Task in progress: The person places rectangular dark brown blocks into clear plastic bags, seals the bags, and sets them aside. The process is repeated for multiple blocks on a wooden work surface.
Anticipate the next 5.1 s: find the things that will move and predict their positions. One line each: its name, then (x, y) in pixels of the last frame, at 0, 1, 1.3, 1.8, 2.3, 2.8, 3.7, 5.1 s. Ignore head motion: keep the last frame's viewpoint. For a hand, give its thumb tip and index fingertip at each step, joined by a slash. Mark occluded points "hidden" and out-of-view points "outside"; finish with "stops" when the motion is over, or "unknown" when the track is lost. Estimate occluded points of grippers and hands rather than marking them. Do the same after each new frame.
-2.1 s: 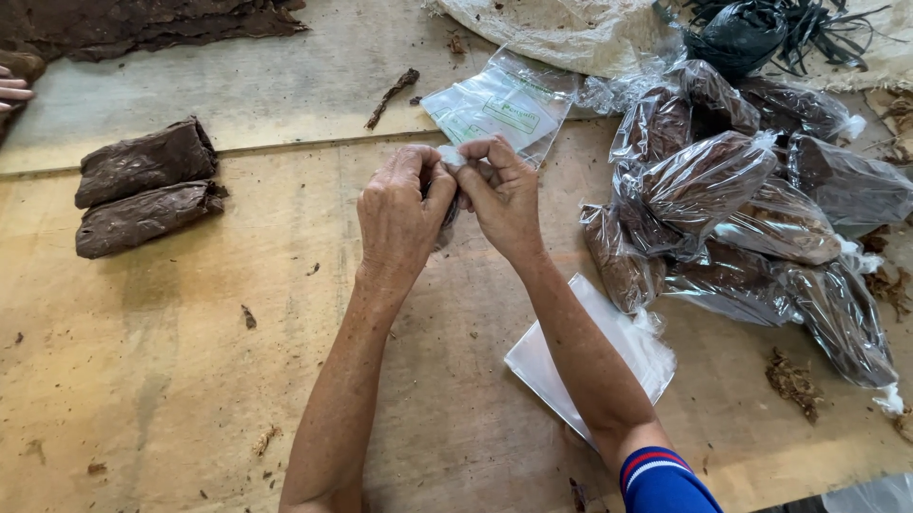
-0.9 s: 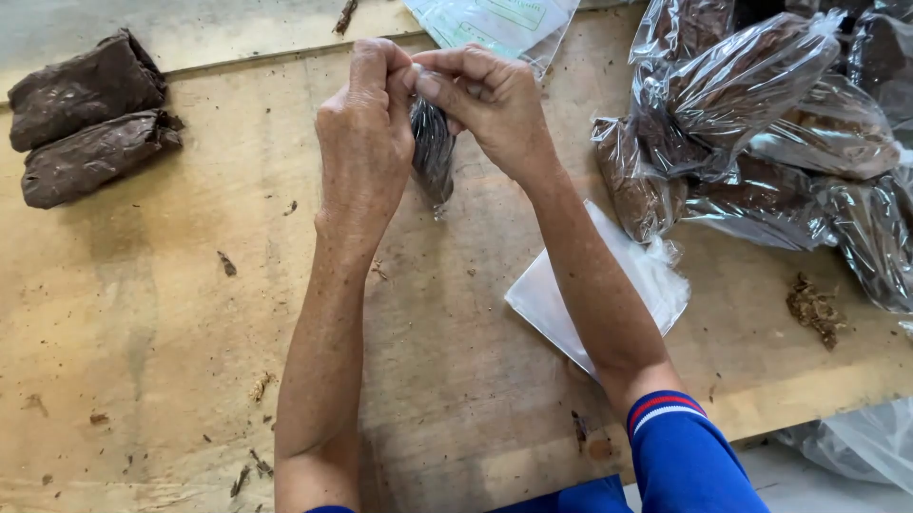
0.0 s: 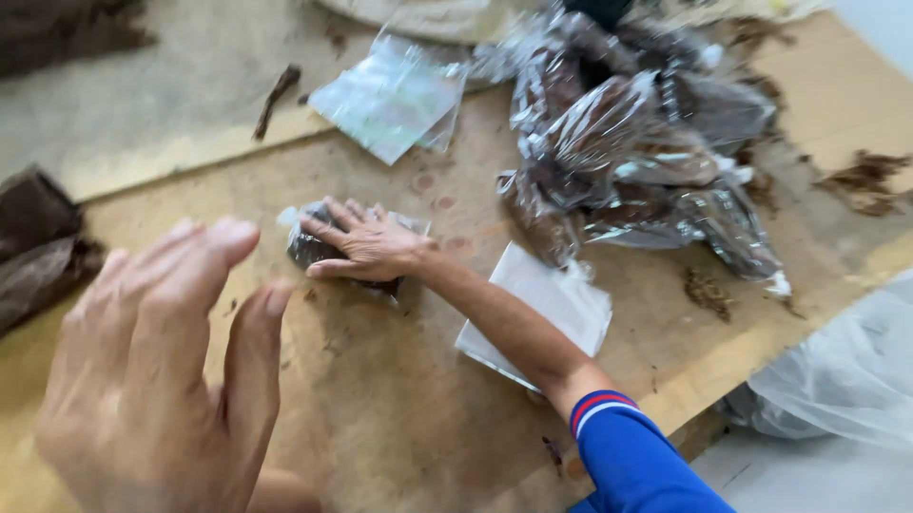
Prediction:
dark brown block in a knotted clear bag: (349, 249) (586, 71) hidden hidden hidden hidden hidden (594, 67)
clear plastic bag: (534, 316) (534, 316) (534, 316) (534, 316) (530, 312) (463, 261) (439, 237) (230, 152)
clear plastic bag: hidden hidden hidden hidden hidden hidden (527, 277) (432, 239)
left hand: (274, 273)/(243, 237) (184, 469)/(153, 442) unknown
right hand: (308, 263)/(297, 213) (553, 83)/(562, 79) (497, 151)/(495, 135) (546, 370)/(522, 331) (516, 278)/(554, 270) unknown

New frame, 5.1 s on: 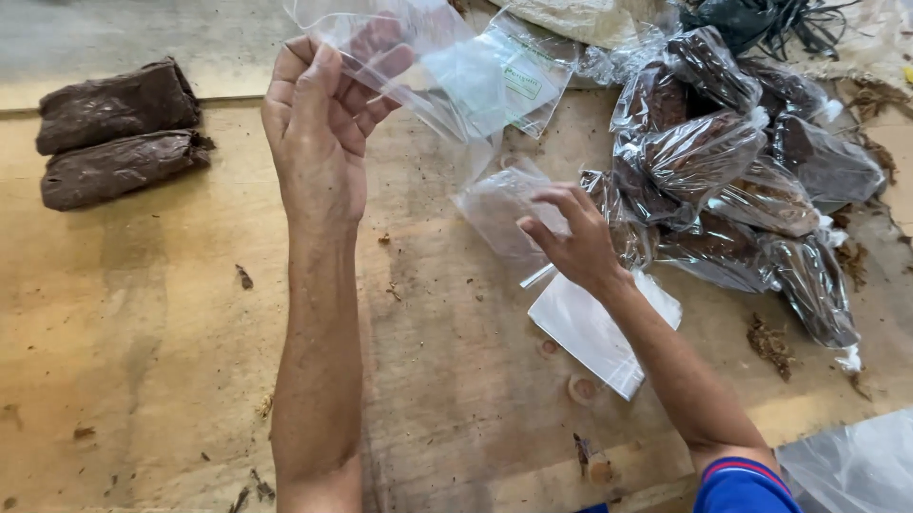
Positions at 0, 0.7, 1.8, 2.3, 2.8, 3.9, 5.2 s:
clear plastic bag: (392, 64) (319, 50) (385, 167) (375, 164) (370, 168) stops
clear plastic bag: (511, 211) (545, 211) stops
left hand: (333, 50)/(338, 57) (229, 50)/(251, 43) (462, 172)/(454, 143) (443, 172)/(430, 141) (440, 174)/(429, 143) (464, 185)/(458, 162) (453, 164)/(454, 160)
right hand: (519, 229)/(528, 204) (459, 127)/(448, 124) (471, 145)/(456, 152) (503, 137)/(465, 157) (474, 153)/(473, 160) (462, 161)/(463, 176) (449, 162)/(446, 180)

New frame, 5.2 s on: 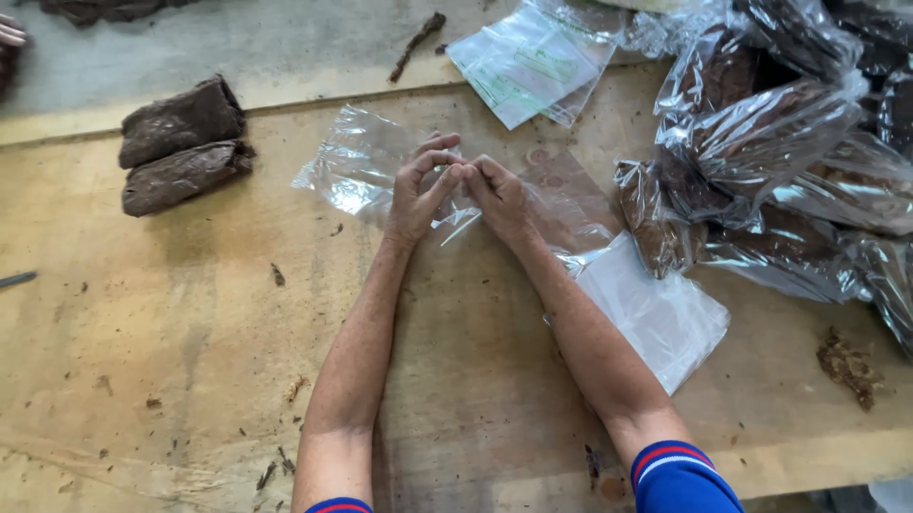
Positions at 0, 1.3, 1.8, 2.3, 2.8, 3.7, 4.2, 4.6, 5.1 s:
clear plastic bag: (388, 178) (396, 179) (387, 171) (384, 176) (369, 182) (372, 193) (381, 203) (388, 204) (390, 200)
left hand: (464, 167)/(468, 162) (466, 175)/(463, 163) (441, 155)/(445, 177) (432, 149)/(443, 157) (435, 152)/(438, 178) (448, 160)/(445, 167) (452, 161)/(447, 180) (465, 168)/(460, 171) (464, 164)/(429, 145)
right hand: (466, 163)/(464, 181) (479, 153)/(461, 180) (453, 175)/(459, 187) (452, 177)/(458, 190) (450, 177)/(453, 182) (456, 174)/(457, 181) (459, 167)/(455, 186) (485, 152)/(469, 172) (475, 160)/(479, 164)

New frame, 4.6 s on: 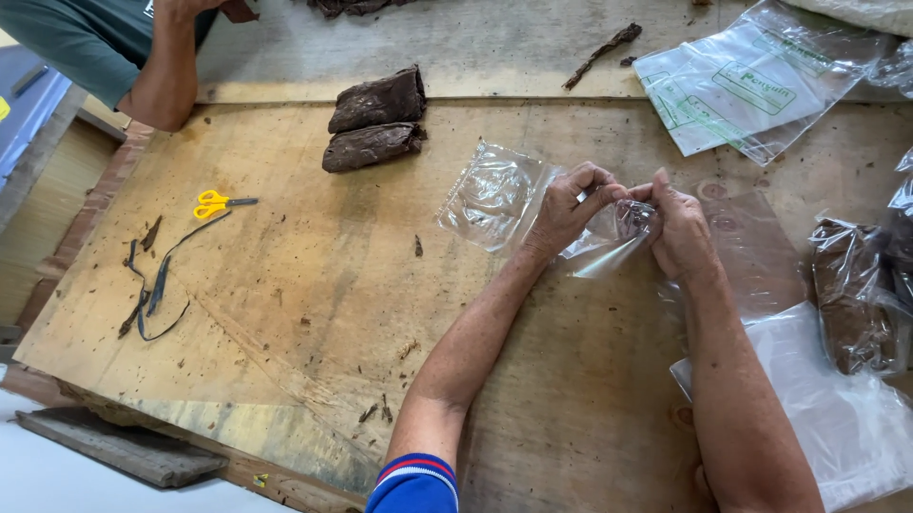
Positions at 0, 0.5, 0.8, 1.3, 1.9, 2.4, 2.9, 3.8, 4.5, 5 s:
clear plastic bag: (535, 208) (537, 205) (541, 190) (539, 184) (550, 192) (563, 184) (623, 181) (659, 187) (624, 190) (629, 180)
left hand: (625, 189)/(618, 191) (625, 185)/(593, 159) (637, 181)/(630, 178) (630, 181)/(625, 184) (594, 179)/(588, 180) (630, 176)/(614, 161) (591, 190)/(588, 173) (626, 188)/(637, 175) (600, 165)/(603, 143) (458, 168)/(453, 155)
right hand: (652, 176)/(627, 194) (637, 183)/(641, 187) (630, 181)/(632, 186) (649, 179)/(644, 187) (642, 182)/(636, 199) (650, 172)/(644, 187) (667, 174)/(672, 183) (702, 164)/(710, 195) (655, 175)/(658, 179) (661, 167)/(659, 176)

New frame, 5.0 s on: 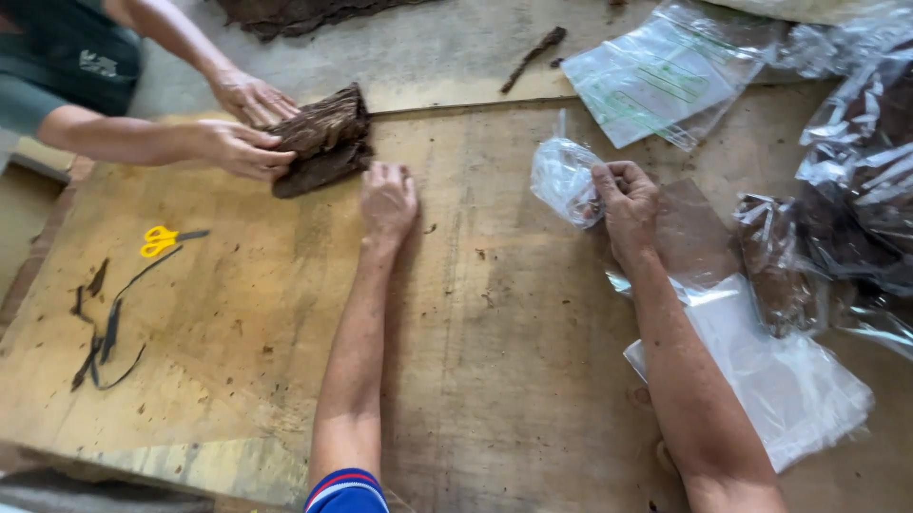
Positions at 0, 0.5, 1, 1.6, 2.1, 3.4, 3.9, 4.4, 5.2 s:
clear plastic bag: (568, 178) (570, 180) (570, 180) (568, 182) (584, 172) (603, 173) (595, 146) (584, 159) (620, 141)
folded dark brown leaf block: (317, 128) (317, 128) (317, 128) (309, 145) (394, 257) (567, 278) (597, 257) (605, 244) (593, 202)
folded dark brown leaf block: (325, 116) (325, 116) (325, 116) (327, 108) (438, 231) (409, 232) stops
folded dark brown leaf block: (322, 170) (322, 170) (322, 170) (299, 182) (356, 286) (360, 276) stops
left hand: (408, 181)/(402, 169) (343, 171)/(333, 147) (367, 174)/(372, 114) (366, 150)/(371, 134) (415, 328)/(445, 307) (553, 238)/(544, 194) (590, 213)/(551, 119) (574, 178)/(545, 170) (577, 179)/(542, 154)
right hand: (596, 164)/(595, 172) (598, 164)/(597, 172) (597, 167)/(596, 174) (596, 167)/(597, 175) (619, 158)/(615, 167) (636, 158)/(645, 175) (578, 195)/(576, 177) (582, 210)/(605, 153) (626, 163)/(663, 142)

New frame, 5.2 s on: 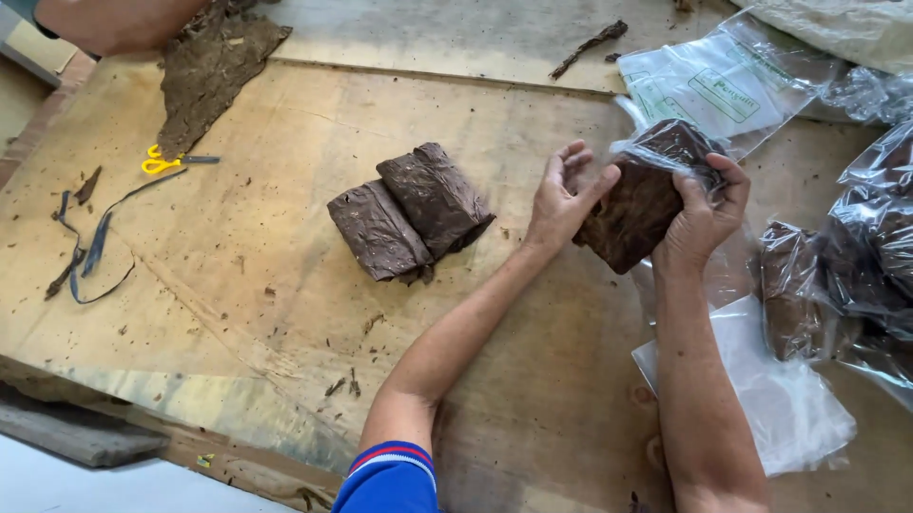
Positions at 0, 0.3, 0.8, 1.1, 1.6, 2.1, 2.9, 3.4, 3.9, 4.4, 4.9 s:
clear plastic bag: (668, 145) (760, 144) (686, 133) (685, 140) (709, 165) (653, 137) (619, 136) (652, 141) (662, 136) (668, 152) (640, 162)
folded dark brown leaf block: (645, 197) (701, 184) (644, 178) (646, 175) (657, 197) (627, 170) (602, 161) (626, 172) (634, 180) (649, 189) (624, 183)
left hand: (620, 174)/(583, 144) (604, 173)/(582, 156) (639, 192)/(621, 165) (649, 197)/(632, 168) (642, 230)/(641, 185) (619, 184)/(608, 170) (603, 186)/(579, 146) (615, 186)/(617, 171) (610, 191)/(621, 159) (603, 218)/(628, 179) (609, 203)/(606, 196)
right hand: (669, 168)/(711, 154) (744, 163)/(789, 155) (683, 162)/(713, 152) (678, 164)/(690, 159) (651, 177)/(640, 170) (661, 179)/(651, 167) (618, 184)/(626, 169) (625, 185)/(648, 166) (641, 180)/(648, 165) (632, 175)/(636, 172) (570, 206)/(579, 205)

